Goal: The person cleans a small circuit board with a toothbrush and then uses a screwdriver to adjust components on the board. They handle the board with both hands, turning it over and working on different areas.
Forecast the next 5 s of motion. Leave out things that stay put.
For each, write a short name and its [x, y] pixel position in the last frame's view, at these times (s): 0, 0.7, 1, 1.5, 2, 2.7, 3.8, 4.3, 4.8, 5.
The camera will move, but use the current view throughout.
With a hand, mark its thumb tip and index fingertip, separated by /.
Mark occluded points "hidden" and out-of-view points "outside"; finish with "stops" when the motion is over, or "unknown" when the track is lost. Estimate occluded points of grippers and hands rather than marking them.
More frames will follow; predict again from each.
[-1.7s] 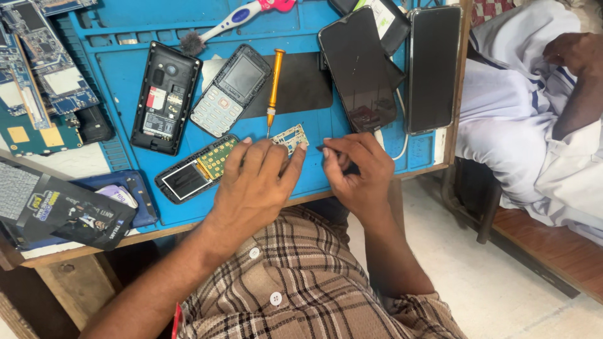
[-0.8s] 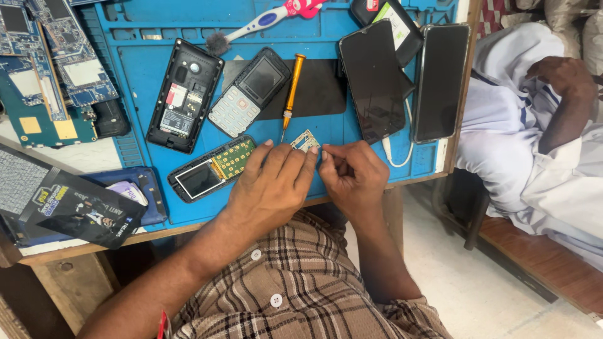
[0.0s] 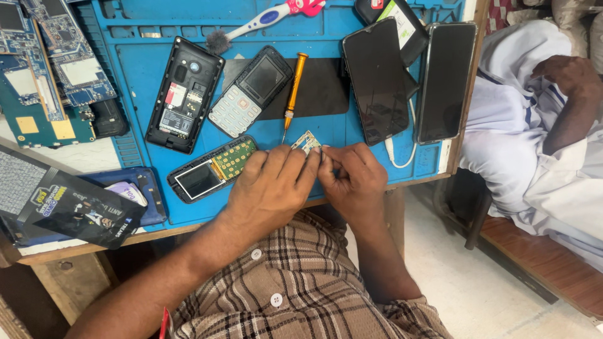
left hand: [305, 169]/[312, 146] [303, 167]/[321, 144] [310, 169]/[323, 147] [318, 169]/[324, 150] [311, 169]/[324, 147] [309, 165]/[322, 143] [298, 172]/[319, 143] [296, 172]/[319, 146] [297, 170]/[320, 145] [297, 177]/[316, 152]
right hand: [324, 153]/[327, 148] [347, 152]/[350, 145] [349, 155]/[350, 146] [350, 155]/[358, 148] [337, 156]/[343, 148] [332, 151]/[343, 151] [332, 153]/[344, 151] [331, 150]/[340, 149] [329, 151]/[339, 151] [328, 160]/[336, 159]

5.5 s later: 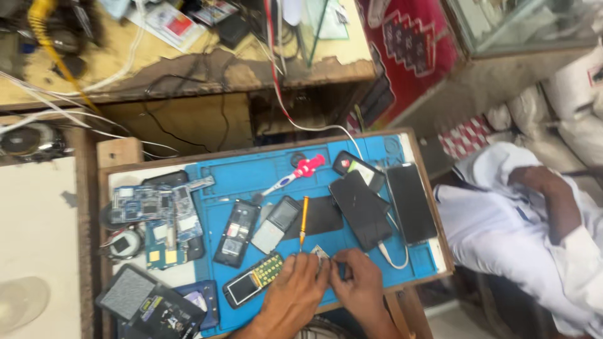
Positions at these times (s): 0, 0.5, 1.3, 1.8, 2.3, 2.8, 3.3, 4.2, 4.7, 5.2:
small white keypad contact sheet: [319, 254] [351, 276] [339, 204] [306, 165] [308, 162] [309, 159] [310, 156] [310, 152] [305, 155] [305, 155]
small metal scalpel blade: hidden hidden hidden [332, 160] [333, 158] [337, 156] [338, 153] [336, 148] [333, 153] [364, 156]
left hand: [318, 285]/[322, 257] [353, 316]/[354, 278] [349, 254]/[348, 207] [329, 218]/[319, 162] [333, 217]/[319, 159] [334, 215]/[322, 157] [335, 213]/[324, 154] [341, 220]/[323, 156] [301, 190]/[286, 164] [245, 213]/[221, 184]
right hand: [332, 266]/[337, 260] [376, 290]/[383, 285] [370, 214]/[375, 205] [334, 163]/[341, 157] [333, 159]/[340, 154] [334, 153]/[340, 145] [339, 155]/[346, 151] [336, 149]/[345, 144] [336, 145]/[343, 138] [375, 154]/[384, 151]

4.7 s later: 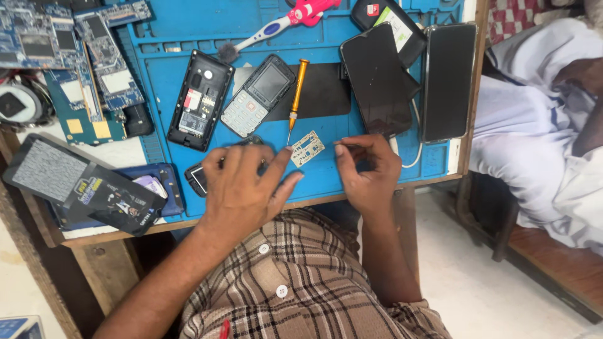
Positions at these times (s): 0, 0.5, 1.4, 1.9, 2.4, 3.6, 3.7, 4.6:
opened phone with green keypad circuit board: [223, 167] [223, 167] [223, 167] [223, 167] [223, 167] [223, 167] [223, 167] [246, 171]
small metal scalpel blade: [334, 144] [361, 155] [328, 152] [327, 150] [330, 146] [329, 136] [329, 136] [329, 143]
left hand: [300, 179]/[288, 151] [243, 196]/[225, 163] [320, 182]/[314, 155] [321, 181]/[315, 155] [322, 181]/[316, 154] [245, 188]/[223, 152] [239, 186]/[216, 150] [252, 199]/[248, 145]
right hand: [336, 138]/[344, 132] [371, 156]/[379, 153] [335, 151]/[342, 147] [335, 151]/[341, 146] [337, 147]/[344, 142] [338, 170]/[321, 158] [341, 161]/[331, 150] [339, 156]/[339, 138]

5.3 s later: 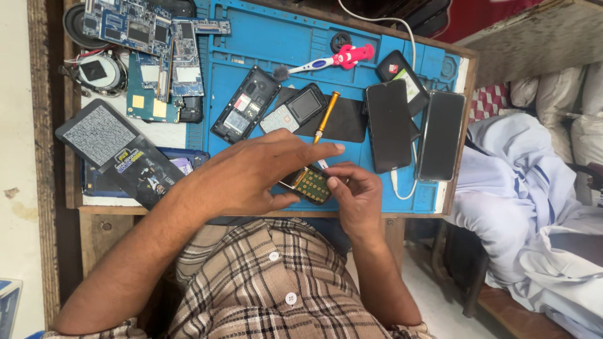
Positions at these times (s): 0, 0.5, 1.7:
opened phone with green keypad circuit board: [297, 179] [293, 150] [286, 144]
small metal scalpel blade: [322, 165] [317, 155] [350, 165]
left hand: [295, 203]/[338, 141] [302, 177]/[302, 169] [292, 162]/[295, 151]
right hand: [330, 179]/[328, 171] [319, 178]/[320, 163] [355, 178]/[354, 169]

